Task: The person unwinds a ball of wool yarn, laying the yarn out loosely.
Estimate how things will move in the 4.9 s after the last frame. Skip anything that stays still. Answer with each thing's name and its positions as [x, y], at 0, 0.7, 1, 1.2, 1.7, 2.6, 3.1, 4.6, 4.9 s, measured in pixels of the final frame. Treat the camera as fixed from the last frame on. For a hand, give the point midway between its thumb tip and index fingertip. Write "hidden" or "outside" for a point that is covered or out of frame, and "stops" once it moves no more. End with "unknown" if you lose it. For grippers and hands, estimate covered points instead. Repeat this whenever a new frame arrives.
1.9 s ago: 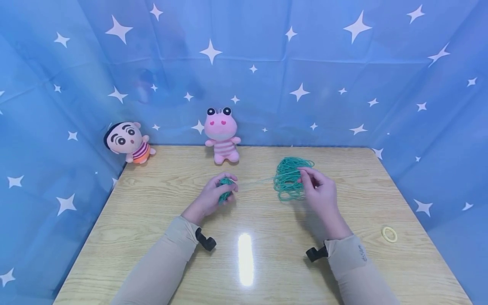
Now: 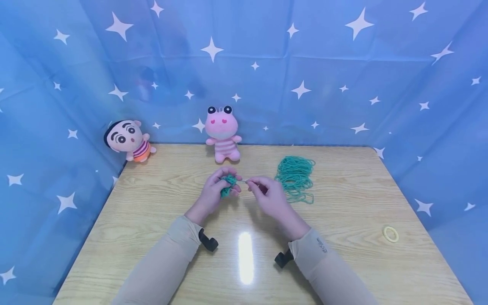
green yarn ball: [228, 185] [231, 180] [226, 180] [224, 178] [226, 178] [215, 174] [223, 178] [227, 176] [236, 181]
left hand: [239, 178] [242, 176] [235, 169] [240, 175] [234, 170] [230, 170] [236, 172] [236, 174] [237, 177]
right hand: [253, 184] [265, 181] [274, 183] [281, 183] [303, 181] [321, 194] [271, 181] [299, 184] [304, 183]

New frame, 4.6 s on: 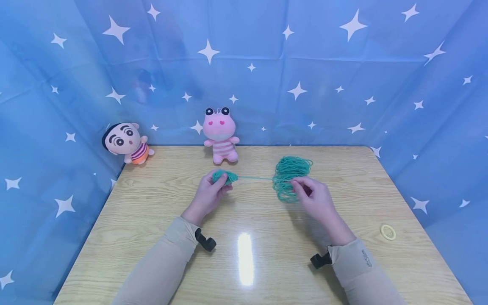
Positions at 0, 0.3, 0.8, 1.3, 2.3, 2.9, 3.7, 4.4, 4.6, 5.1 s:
green yarn ball: [225, 177] [234, 181] [228, 189] [226, 188] [223, 181] [230, 188] [222, 177] [224, 198] [223, 202] [226, 209]
left hand: [234, 175] [235, 177] [239, 183] [239, 179] [241, 182] [242, 180] [237, 176] [232, 177] [235, 176] [244, 197]
right hand: [297, 184] [302, 183] [309, 179] [323, 177] [249, 187] [262, 182] [291, 181] [314, 184] [316, 183] [320, 181]

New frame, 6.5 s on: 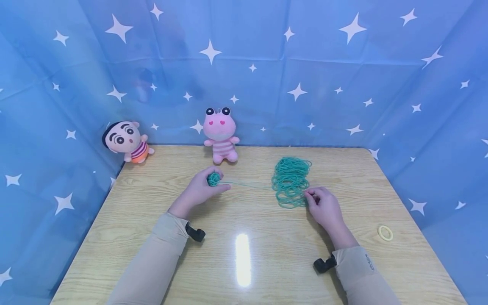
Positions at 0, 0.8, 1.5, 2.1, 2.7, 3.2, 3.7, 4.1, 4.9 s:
green yarn ball: [213, 179] [224, 179] [220, 179] [220, 179] [220, 177] [226, 182] [227, 181] [230, 182] [221, 177]
left hand: [231, 182] [238, 180] [236, 181] [235, 179] [235, 175] [242, 182] [242, 179] [242, 180] [232, 176]
right hand: [310, 194] [242, 186] [278, 181] [308, 180] [306, 191] [249, 179] [249, 182] [254, 179] [261, 179]

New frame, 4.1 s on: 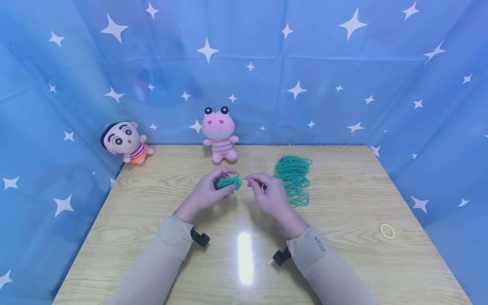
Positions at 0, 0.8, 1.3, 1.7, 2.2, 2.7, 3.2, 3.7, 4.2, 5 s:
green yarn ball: [229, 182] [220, 177] [221, 178] [213, 177] [214, 173] [217, 175] [219, 177] [218, 180] [218, 181] [212, 178]
left hand: [241, 180] [231, 175] [229, 177] [231, 176] [228, 170] [234, 174] [236, 176] [234, 178] [233, 183] [230, 178]
right hand: [254, 179] [260, 178] [278, 177] [290, 179] [311, 183] [307, 193] [242, 185] [255, 184] [280, 179] [312, 182]

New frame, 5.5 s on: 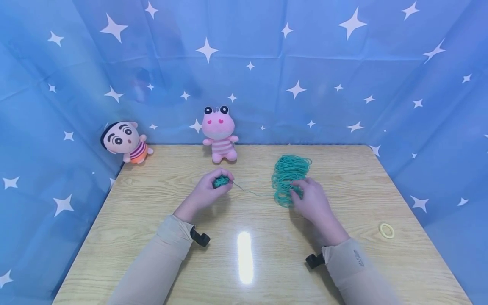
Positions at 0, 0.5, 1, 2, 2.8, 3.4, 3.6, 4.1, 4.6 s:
green yarn ball: [221, 181] [223, 181] [224, 183] [222, 181] [226, 194] [221, 186] [216, 181] [212, 174] [221, 176]
left hand: [238, 183] [239, 182] [242, 183] [236, 183] [239, 183] [239, 189] [232, 183] [227, 172] [237, 177]
right hand: [295, 188] [243, 183] [247, 186] [267, 180] [300, 172] [305, 172] [305, 176] [310, 190] [269, 184]

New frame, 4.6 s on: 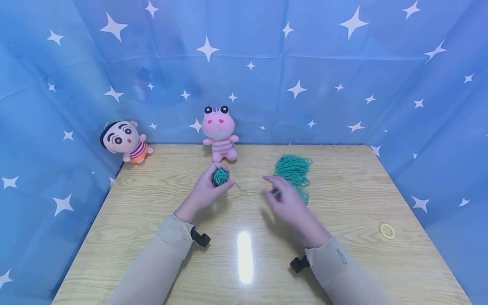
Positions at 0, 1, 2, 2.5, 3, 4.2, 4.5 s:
right hand: [270, 184] [266, 178] [310, 178] [318, 183] [292, 187] [261, 177] [276, 175]

